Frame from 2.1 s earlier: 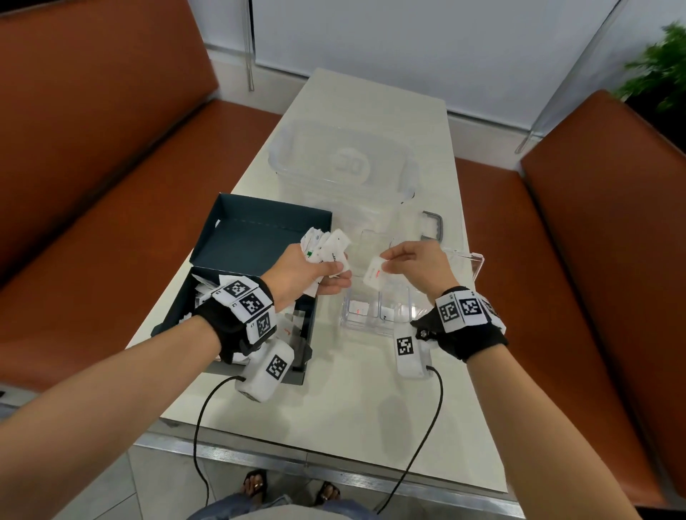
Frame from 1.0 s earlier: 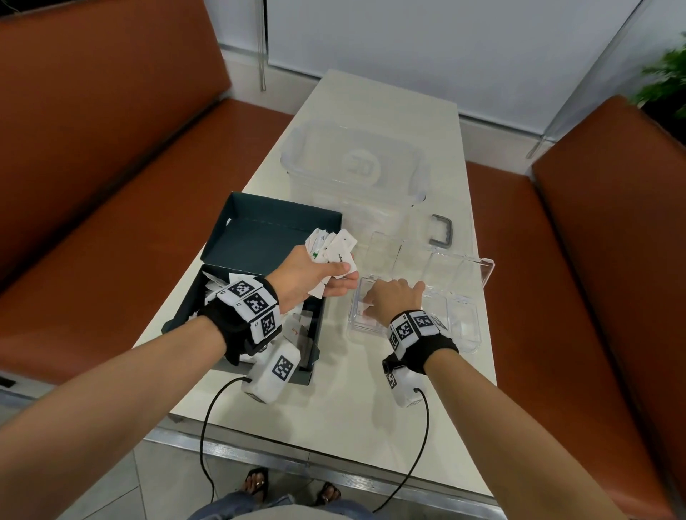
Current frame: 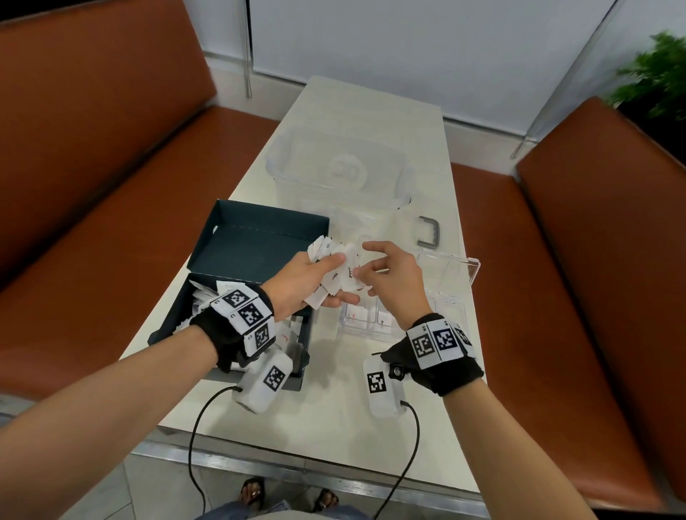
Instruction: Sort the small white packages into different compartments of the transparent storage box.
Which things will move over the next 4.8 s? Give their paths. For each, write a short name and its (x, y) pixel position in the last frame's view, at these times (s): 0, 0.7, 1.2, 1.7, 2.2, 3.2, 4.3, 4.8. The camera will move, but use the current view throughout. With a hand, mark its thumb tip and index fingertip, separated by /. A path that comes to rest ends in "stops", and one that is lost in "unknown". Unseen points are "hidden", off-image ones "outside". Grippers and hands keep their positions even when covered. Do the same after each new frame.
white packet with black print: hidden (355, 260) (379, 270) (389, 308) (388, 312) (386, 321) (386, 321) hidden
left hand: (344, 252)/(355, 259) (350, 254)/(362, 258) (352, 254)/(365, 264) (353, 256)/(367, 269) (350, 256)/(363, 268) (351, 254)/(368, 269) (335, 252)/(350, 264) (335, 255)/(355, 249)
right hand: (355, 268)/(363, 244) (363, 256)/(361, 249) (390, 263)/(393, 259) (389, 306)/(386, 301) (384, 317)/(382, 302) (354, 266)/(366, 250) (343, 283)/(345, 261) (335, 284)/(343, 279)

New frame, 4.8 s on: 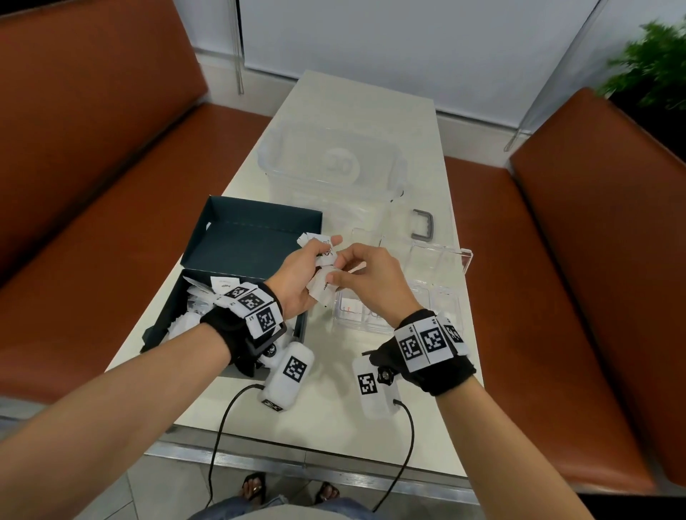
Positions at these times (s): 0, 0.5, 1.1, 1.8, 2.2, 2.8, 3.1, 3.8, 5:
bunch of small white packets: (320, 265) (335, 280) (359, 275) (338, 268) (341, 268) (339, 269) (339, 270) (338, 272) (397, 277)
white packet with black print: hidden (361, 269) (387, 267) (380, 305) (379, 310) (379, 313) (379, 314) hidden hidden
white Stevia packet: hidden (336, 285) (359, 281) (340, 275) (343, 274) (341, 275) (341, 276) (340, 278) (439, 268)
left hand: (328, 248)/(347, 241) (352, 249)/(367, 271) (372, 254)/(388, 273) (350, 251)/(367, 272) (352, 250)/(369, 270) (349, 251)/(366, 271) (350, 252)/(367, 272) (349, 253)/(367, 274) (399, 259)/(413, 277)
right hand: (328, 276)/(336, 271) (368, 264)/(366, 253) (399, 256)/(394, 252) (380, 294)/(376, 297) (379, 303)/(373, 293) (372, 308)/(375, 299) (373, 303)/(376, 301) (368, 309)/(373, 299) (453, 262)/(445, 259)

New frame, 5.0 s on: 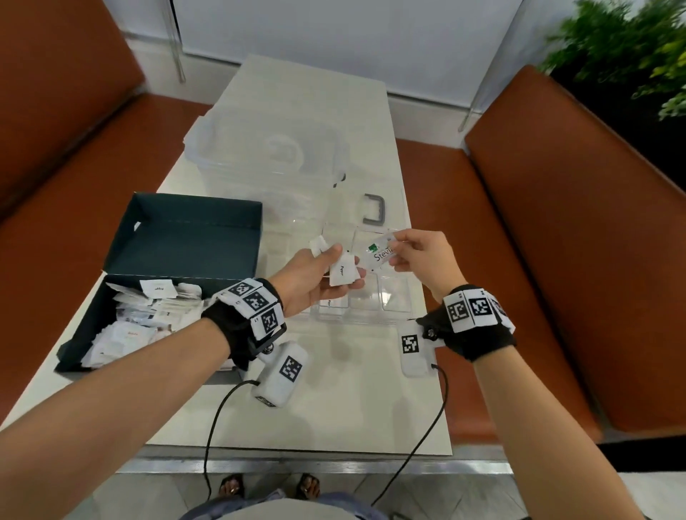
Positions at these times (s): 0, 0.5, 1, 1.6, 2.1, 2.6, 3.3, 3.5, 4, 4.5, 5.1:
bunch of small white packets: (338, 264) (323, 258) (329, 254) (306, 258) (306, 278) hidden hidden hidden hidden hidden hidden
white Stevia packet: (382, 251) (359, 299) (358, 302) (354, 300) (354, 300) (354, 300) (354, 300) hidden hidden hidden hidden
small white packet: hidden hidden (339, 256) (342, 255) (311, 276) (307, 267) (333, 268) (337, 270) (330, 279) (328, 279) hidden
left hand: (338, 245)/(355, 262) (322, 241)/(332, 254) (337, 256)/(341, 257) (330, 247)/(340, 268) (308, 227)/(333, 288) (301, 255)/(319, 262) (302, 262)/(314, 268) (292, 268)/(305, 277) (289, 272)/(303, 282) (289, 271)/(302, 280) (227, 247)/(239, 256)
right hand: (394, 244)/(387, 242) (366, 286)/(356, 290) (361, 288)/(358, 286) (345, 242)/(347, 237) (304, 261)/(301, 252) (312, 253)/(314, 252) (340, 249)/(336, 248) (341, 256)/(337, 258) (342, 270)/(337, 269) (345, 278)/(338, 269) (240, 238)/(238, 239)

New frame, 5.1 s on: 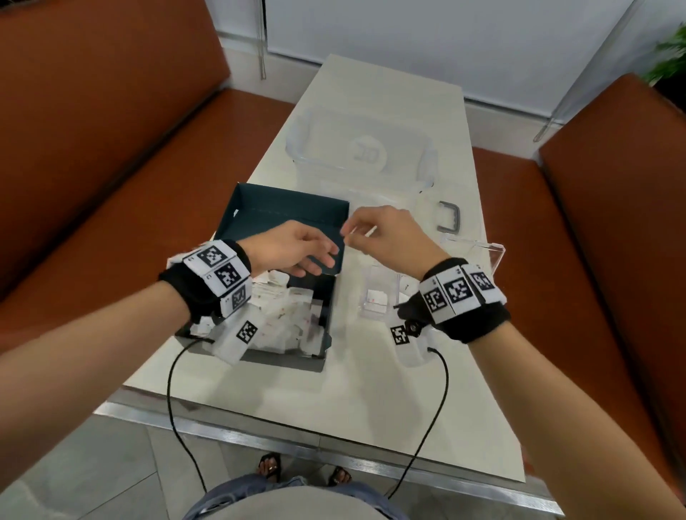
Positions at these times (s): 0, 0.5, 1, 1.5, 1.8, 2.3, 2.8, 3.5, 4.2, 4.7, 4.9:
bunch of small white packets: hidden hidden hidden hidden (249, 275) (272, 246) (292, 242) (319, 236) (412, 254) (429, 259) (432, 259)
white packet with black print: hidden hidden hidden hidden hidden hidden hidden hidden (444, 254) (491, 289) (475, 306)
left hand: (330, 243)/(338, 252) (239, 295)/(244, 287) (255, 339)/(256, 311) (248, 290)/(245, 282) (248, 274)/(243, 266) (282, 235)/(279, 225) (284, 191)/(298, 206) (340, 236)/(343, 227) (434, 237)/(435, 242) (446, 239)/(450, 250) (449, 238)/(453, 251)
right hand: (345, 236)/(342, 236) (293, 312)/(293, 287) (278, 336)/(282, 304) (283, 309)/(292, 295) (303, 268)/(292, 245) (268, 241)/(267, 237) (285, 242)/(284, 233) (342, 241)/(355, 231) (454, 255)/(455, 254) (495, 279)/(480, 281) (483, 296)/(464, 301)

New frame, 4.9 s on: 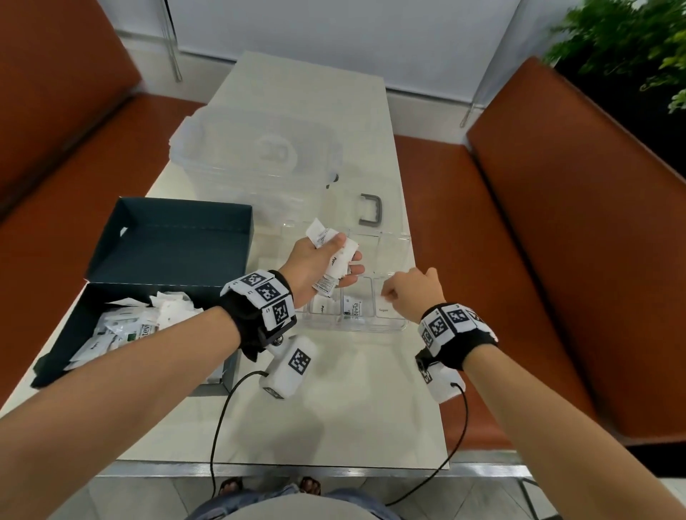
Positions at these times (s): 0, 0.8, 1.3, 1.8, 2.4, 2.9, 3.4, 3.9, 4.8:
bunch of small white packets: (332, 257) (324, 259) (325, 263) (296, 261) (249, 262) (231, 266) (233, 266) (250, 263) (260, 271)
white packet with red print: hidden hidden hidden (344, 252) (291, 282) (285, 300) (285, 303) (283, 308) (283, 308)
white packet with black print: hidden hidden hidden hidden (264, 267) (245, 270) (248, 269) (276, 267) (325, 284)
left hand: (345, 234)/(354, 246) (338, 236)/(347, 247) (340, 243)/(349, 249) (308, 256)/(318, 250) (262, 257)/(270, 250) (244, 261)/(251, 255) (248, 259)/(254, 254) (273, 244)/(282, 250) (278, 252)/(286, 257)
right hand: (398, 287)/(382, 294) (392, 300)/(390, 303) (360, 243)/(359, 243) (346, 257)/(350, 238) (303, 271)/(299, 269) (291, 293)/(291, 286) (298, 287)/(287, 284) (288, 258)/(294, 256) (336, 276)/(336, 277)

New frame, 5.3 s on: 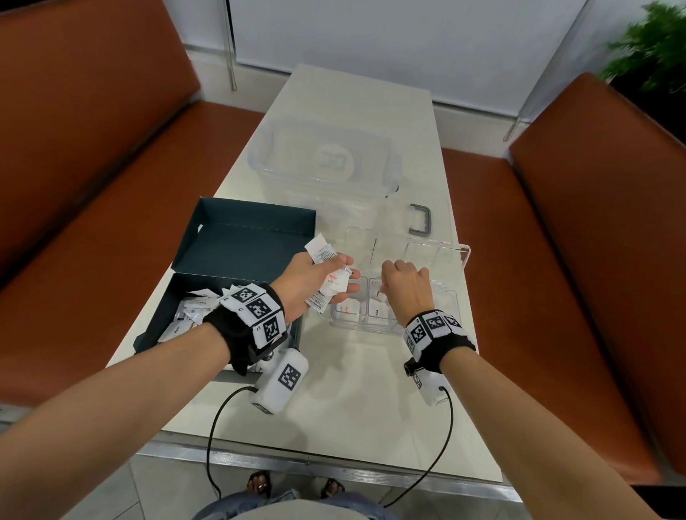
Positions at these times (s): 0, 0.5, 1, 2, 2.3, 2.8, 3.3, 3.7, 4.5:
bunch of small white packets: (328, 273) (327, 273) (332, 274) (320, 263) (317, 264) (321, 264) (325, 264) (325, 263) (302, 263)
white packet with red print: (337, 281) (335, 280) (342, 278) (362, 254) (342, 267) (354, 260) (355, 258) (354, 260) (345, 298)
left hand: (345, 256)/(352, 261) (344, 255)/(350, 261) (351, 248)/(361, 262) (335, 258)/(340, 254) (346, 259)/(341, 257) (342, 249)/(347, 253) (349, 255)/(352, 251) (348, 258)/(348, 254) (321, 253)/(323, 253)
right hand: (386, 285)/(387, 278) (389, 282)/(384, 282) (346, 277)/(351, 266) (369, 256)/(369, 253) (347, 268)/(353, 267) (360, 264)/(362, 269) (356, 261)/(368, 260) (357, 248)/(356, 243) (344, 291)/(345, 289)

